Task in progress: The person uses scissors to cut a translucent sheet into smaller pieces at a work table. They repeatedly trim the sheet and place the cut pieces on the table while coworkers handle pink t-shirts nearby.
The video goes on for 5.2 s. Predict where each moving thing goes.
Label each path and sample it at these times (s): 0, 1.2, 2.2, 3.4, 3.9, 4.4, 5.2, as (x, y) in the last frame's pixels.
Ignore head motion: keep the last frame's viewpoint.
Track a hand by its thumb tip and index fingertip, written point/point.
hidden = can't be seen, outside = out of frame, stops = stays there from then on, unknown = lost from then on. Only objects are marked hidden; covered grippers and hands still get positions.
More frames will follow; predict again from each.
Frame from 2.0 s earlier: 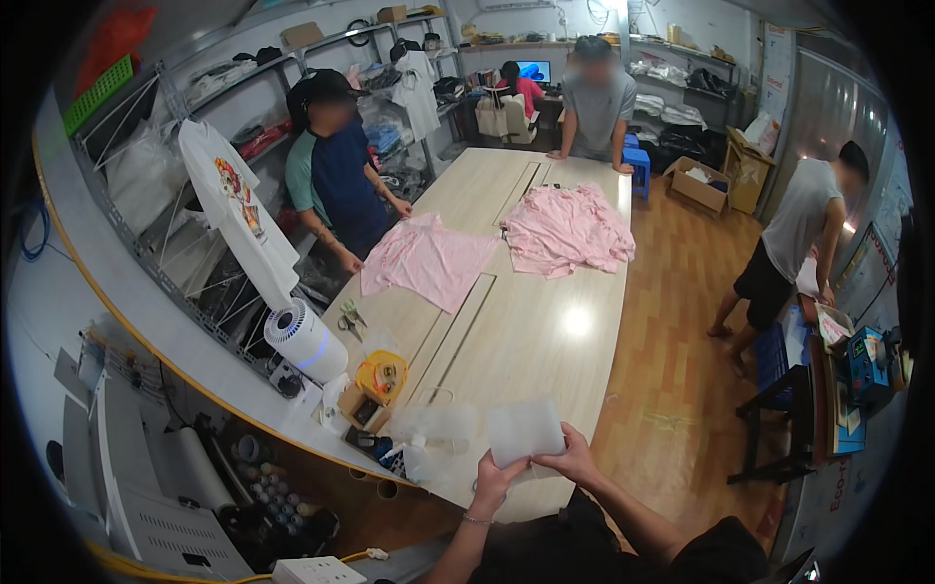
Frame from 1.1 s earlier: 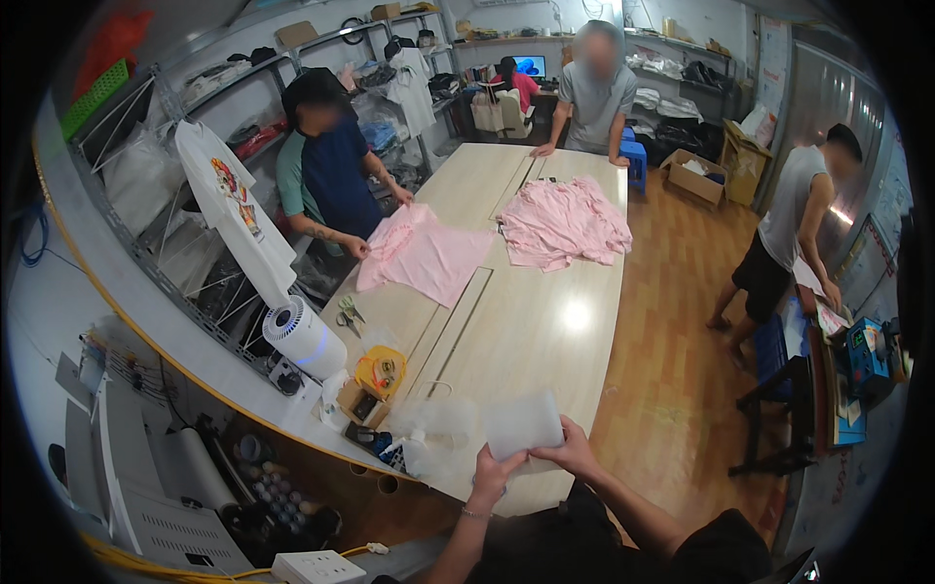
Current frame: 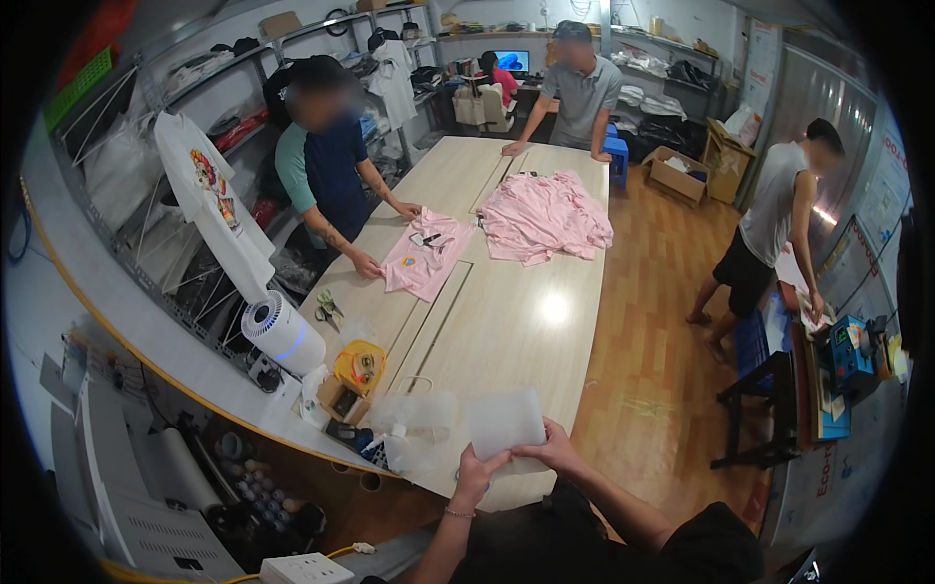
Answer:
translucent plastic sheet: (505, 420) (519, 417) (523, 418) (521, 425) (523, 427) (517, 425) (517, 422)

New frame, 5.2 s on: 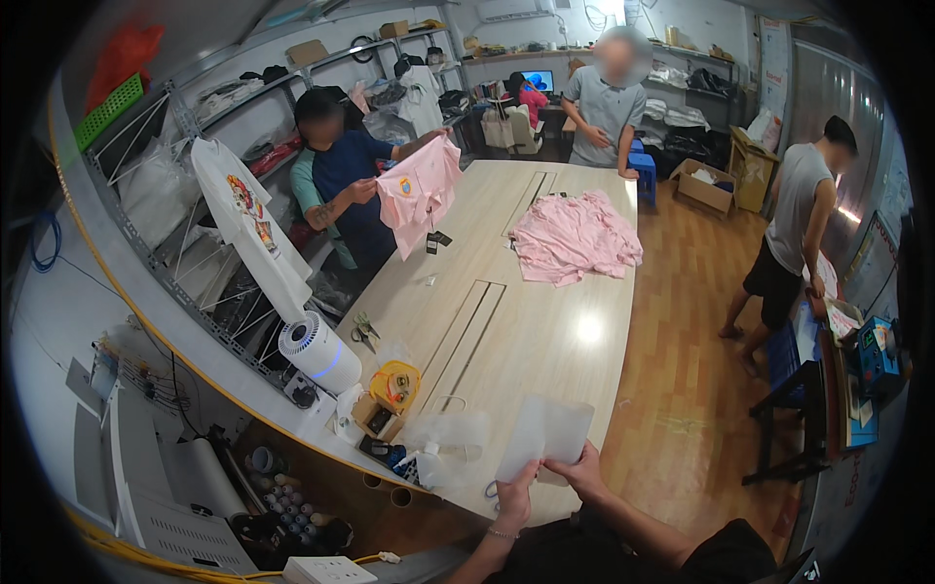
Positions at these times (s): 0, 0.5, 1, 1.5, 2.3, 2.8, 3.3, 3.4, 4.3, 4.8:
translucent plastic sheet: (546, 438) (545, 436) (547, 441) (556, 440) (545, 448) (532, 458) (524, 454) (529, 452) (546, 444) (539, 443)
left hand: (534, 463)/(527, 453) (532, 458)/(528, 451) (533, 460)/(529, 451) (543, 465)/(542, 454) (531, 468)/(536, 454) (542, 473)/(546, 466) (527, 467)/(528, 464) (530, 469)/(526, 467) (547, 457)/(546, 460) (551, 464)/(541, 455)
right hand: (545, 461)/(555, 441) (547, 458)/(551, 443) (548, 459)/(547, 449) (556, 457)/(557, 447) (556, 460)/(552, 448) (543, 475)/(539, 461) (533, 471)/(538, 450) (537, 469)/(538, 448) (551, 455)/(554, 442) (543, 458)/(550, 443)

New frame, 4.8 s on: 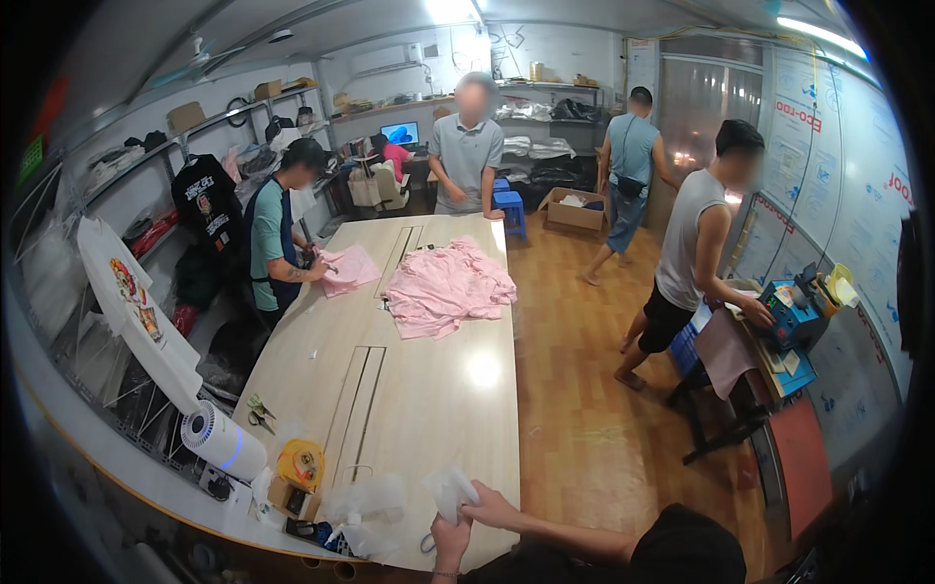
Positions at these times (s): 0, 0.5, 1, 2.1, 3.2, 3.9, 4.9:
translucent plastic sheet: (451, 493) (450, 498) (447, 502) (450, 499) (460, 501) (466, 520) (460, 513)
left hand: (471, 510)/(458, 504) (462, 512)/(451, 507) (460, 517)/(457, 513) (466, 522)/(469, 519) (462, 526)/(461, 521) (457, 522)/(455, 510) (451, 511)/(450, 499)

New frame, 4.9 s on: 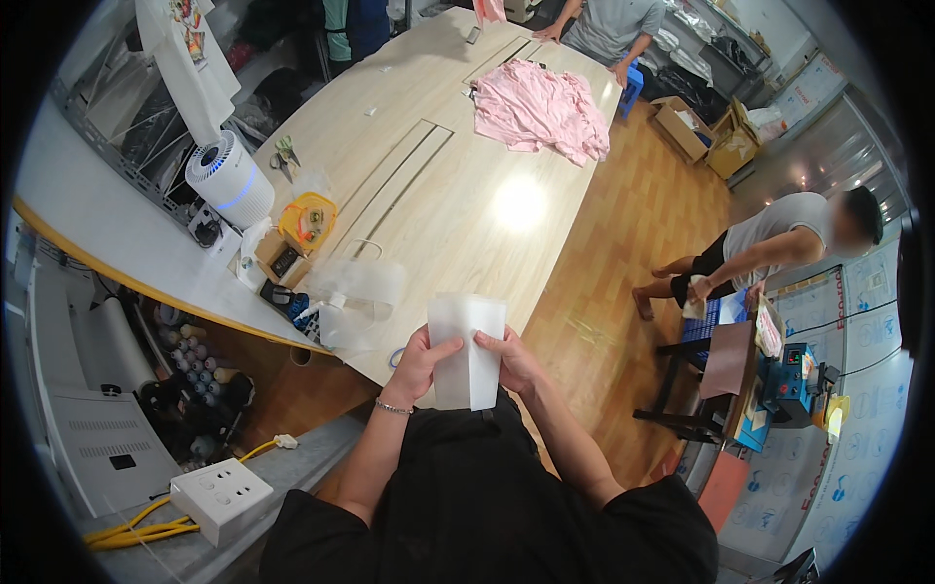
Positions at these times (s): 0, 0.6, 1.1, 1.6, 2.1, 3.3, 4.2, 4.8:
translucent plastic sheet: (466, 347) (463, 366) (462, 361) (459, 363) (438, 342) (449, 323) (464, 316) (450, 318)
left hand: (458, 341)/(463, 327) (458, 355)/(463, 342) (463, 350)/(464, 334) (461, 354)/(467, 342) (439, 337)/(429, 318) (453, 344)/(441, 321) (452, 355)/(446, 334) (452, 349)/(435, 316)
right hand: (477, 333)/(468, 320) (494, 328)/(469, 327) (493, 320)/(459, 319) (478, 331)/(481, 307) (453, 351)/(458, 330) (461, 344)/(461, 334) (468, 338)/(466, 333) (463, 343)/(465, 343)

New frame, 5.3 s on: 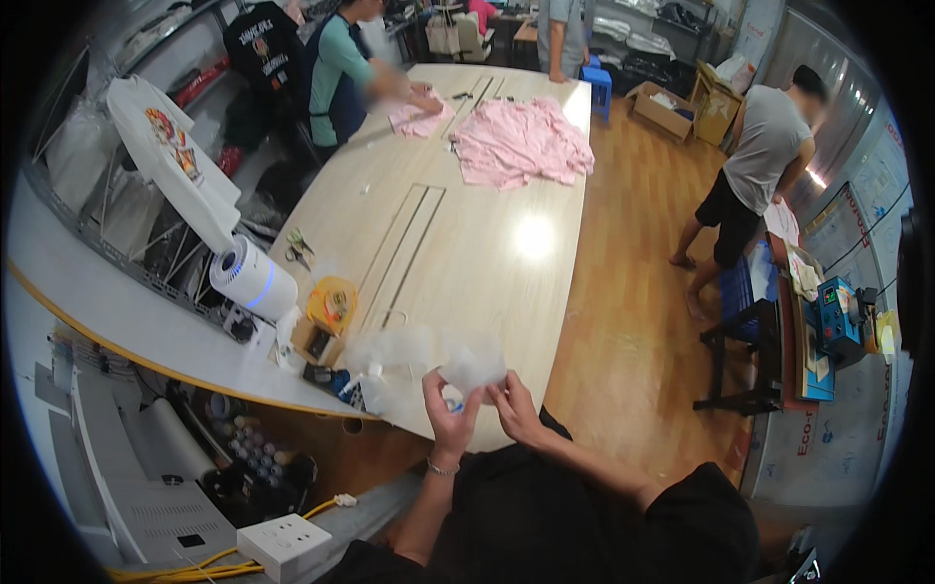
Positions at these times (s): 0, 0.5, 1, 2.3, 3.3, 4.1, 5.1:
translucent plastic sheet: (473, 365) (476, 367) (484, 366) (501, 406) (493, 367) (467, 365) (524, 341)
left hand: (477, 390)/(452, 369) (466, 389)/(465, 376) (484, 384)/(467, 361) (492, 417)/(484, 403) (487, 387)/(482, 372) (454, 383)/(453, 366) (468, 431)/(456, 419)
right hand: (490, 387)/(493, 382) (485, 398)/(489, 375) (487, 393)/(489, 368) (513, 393)/(507, 378) (498, 367)/(506, 347) (473, 368)/(471, 354) (527, 347)/(531, 334)

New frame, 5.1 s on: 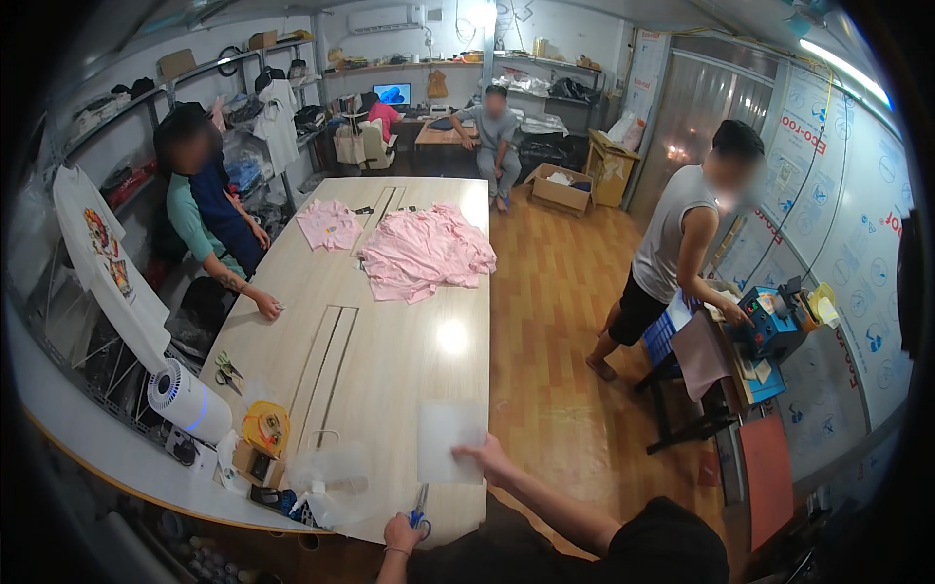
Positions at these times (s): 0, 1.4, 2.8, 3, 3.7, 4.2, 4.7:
translucent plastic sheet: (451, 442) (435, 436) (429, 449) (431, 444) (427, 451) (427, 459) (425, 460)
blue-handled scissors: (419, 512) (414, 503) (427, 486) stops
left hand: (423, 530)/(407, 521) (437, 508)/(425, 502) (445, 501)/(428, 496) (446, 499)/(435, 498) (448, 496)/(445, 491) (445, 500)/(437, 493) (442, 503)/(434, 494)
right hand: (455, 447)/(457, 435) (441, 451)/(443, 435) (433, 464)/(433, 450) (435, 464)/(434, 449) (432, 470)/(431, 455) (435, 484)/(433, 471) (434, 467)/(434, 458)

